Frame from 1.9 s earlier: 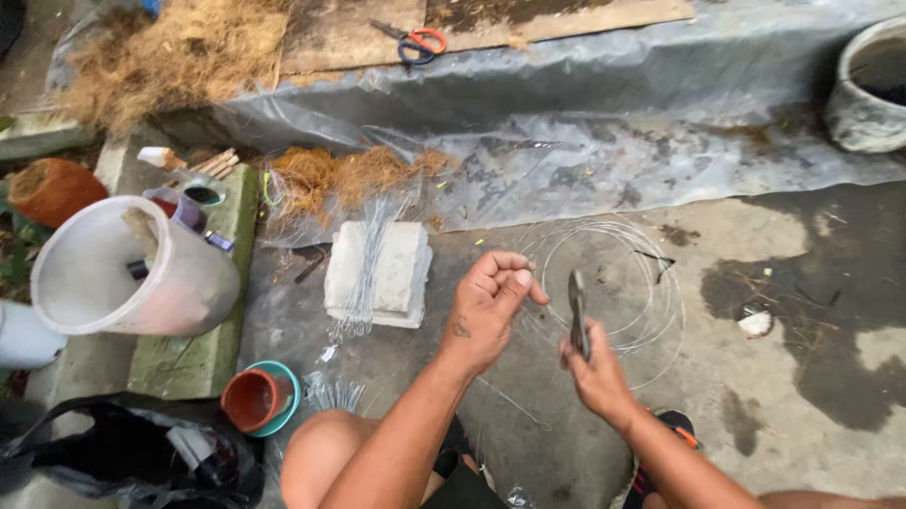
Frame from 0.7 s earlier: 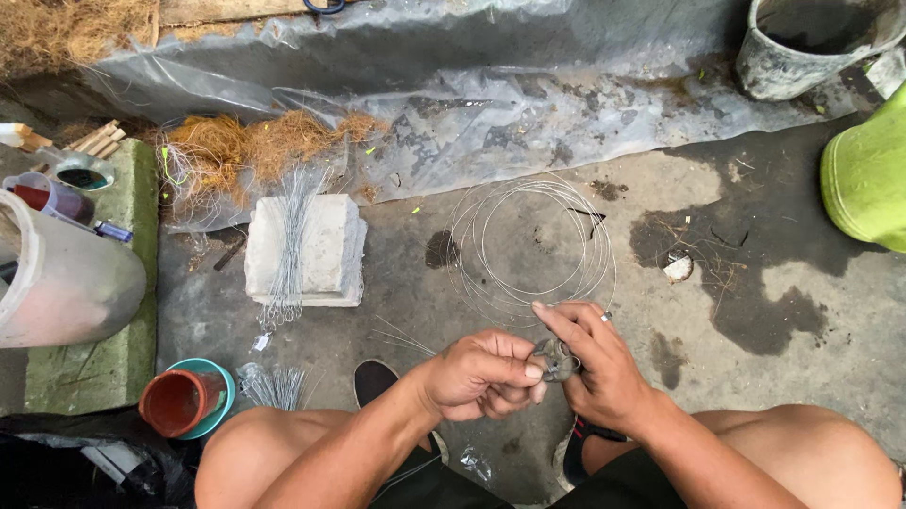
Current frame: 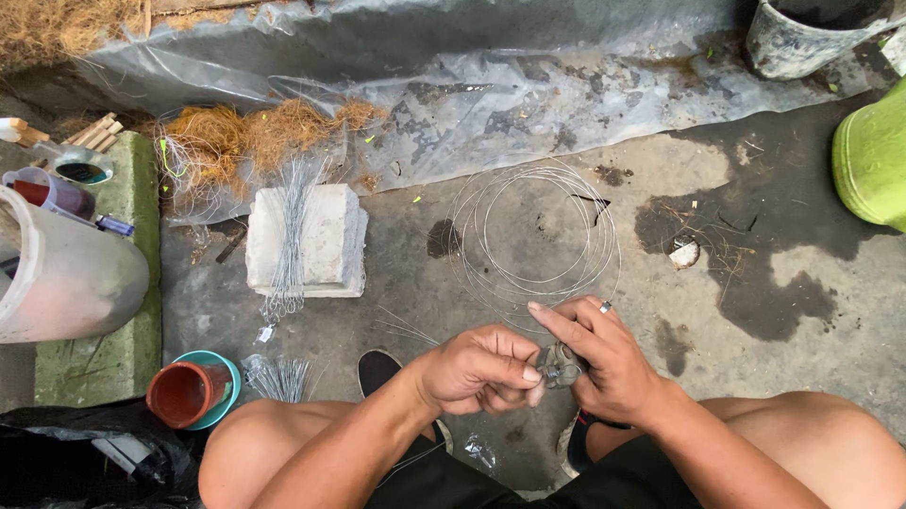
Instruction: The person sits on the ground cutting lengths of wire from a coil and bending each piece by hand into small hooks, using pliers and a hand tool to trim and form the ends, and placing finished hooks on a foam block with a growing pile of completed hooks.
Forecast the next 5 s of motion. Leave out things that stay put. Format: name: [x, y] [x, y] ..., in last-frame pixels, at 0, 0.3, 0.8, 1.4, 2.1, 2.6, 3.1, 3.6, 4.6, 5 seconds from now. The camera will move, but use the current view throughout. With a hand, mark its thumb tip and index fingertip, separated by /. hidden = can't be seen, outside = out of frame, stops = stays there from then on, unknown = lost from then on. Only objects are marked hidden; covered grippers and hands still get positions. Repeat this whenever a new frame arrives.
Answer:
dark metal pliers: [562, 368] [560, 368] [558, 375] [571, 321] [541, 317] [545, 310] [560, 316] [584, 308] [566, 352] [565, 357]
short piece of thin silver wire: [478, 417] [474, 422] [468, 430] [465, 405] [465, 394] [508, 299] [527, 330] [536, 324] [542, 361] [542, 368]
left hand: [531, 373]/[523, 394] [527, 371]/[513, 385] [525, 380]/[513, 394] [510, 331]/[518, 343] [513, 310]/[520, 325] [509, 302]/[508, 287] [529, 323]/[528, 328] [534, 327]/[536, 326] [543, 362]/[542, 378] [540, 366]/[536, 393]
right hand: [582, 366]/[538, 307] [589, 368]/[535, 311] [586, 368]/[533, 315] [581, 345]/[548, 271] [560, 337]/[532, 284] [561, 332]/[536, 289] [574, 332]/[549, 270] [575, 328]/[554, 278] [564, 346]/[546, 296] [574, 354]/[543, 300]

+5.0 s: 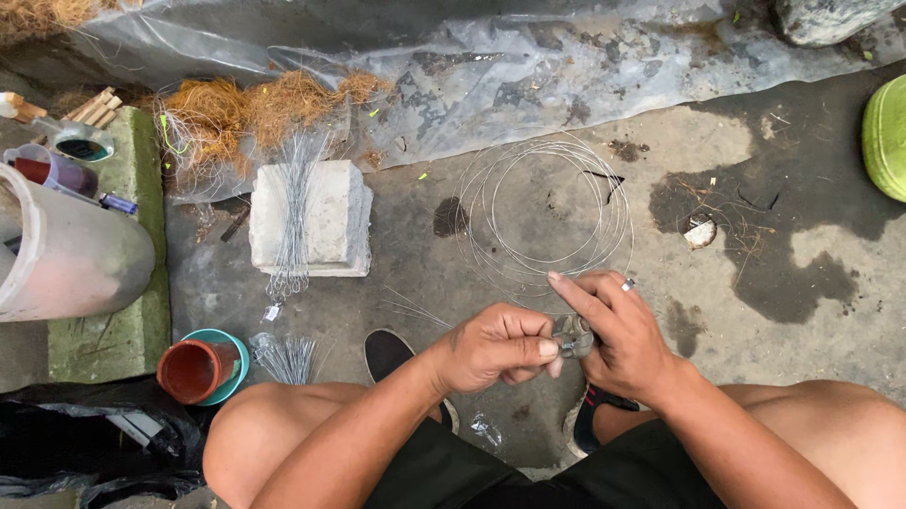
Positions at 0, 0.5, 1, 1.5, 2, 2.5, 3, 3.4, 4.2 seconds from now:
dark metal pliers: [576, 336] [574, 340] [572, 339] [574, 328] [576, 323] [574, 327] [573, 327] [570, 322] [565, 320]
short piece of thin silver wire: [552, 348] [548, 350] [546, 348] [546, 333] [548, 329] [546, 333] [547, 333] [544, 322] [541, 317]
left hand: [551, 345]/[546, 373] [544, 347]/[533, 368] [540, 345]/[518, 359] [545, 334]/[545, 354] [550, 330]/[545, 339] [549, 336]/[543, 338] [550, 339]/[543, 336] [546, 333]/[540, 324] [540, 321]/[537, 318]
right hand: [586, 333]/[554, 277] [587, 334]/[554, 281] [593, 340]/[553, 282] [587, 334]/[559, 270] [589, 329]/[562, 266] [579, 330]/[558, 273] [581, 328]/[558, 272] [566, 319]/[551, 272] [574, 323]/[545, 280]

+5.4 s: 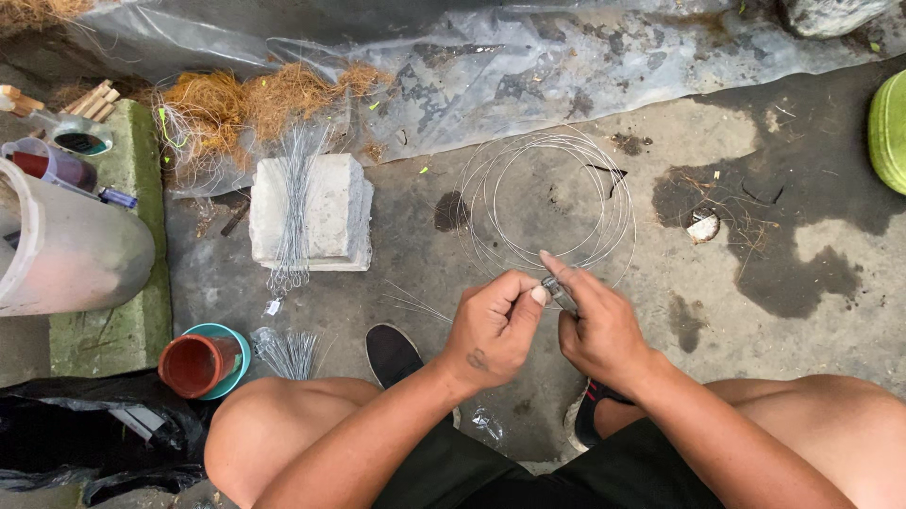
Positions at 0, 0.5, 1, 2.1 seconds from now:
short piece of thin silver wire: [541, 287] [537, 284] [497, 241] [489, 248]
left hand: [542, 293]/[542, 300] [534, 294]/[533, 289] [498, 245]/[500, 240] [482, 232]/[487, 230]
right hand: [573, 309]/[544, 254] [568, 299]/[545, 270] [565, 311]/[559, 300] [493, 259]/[489, 248]

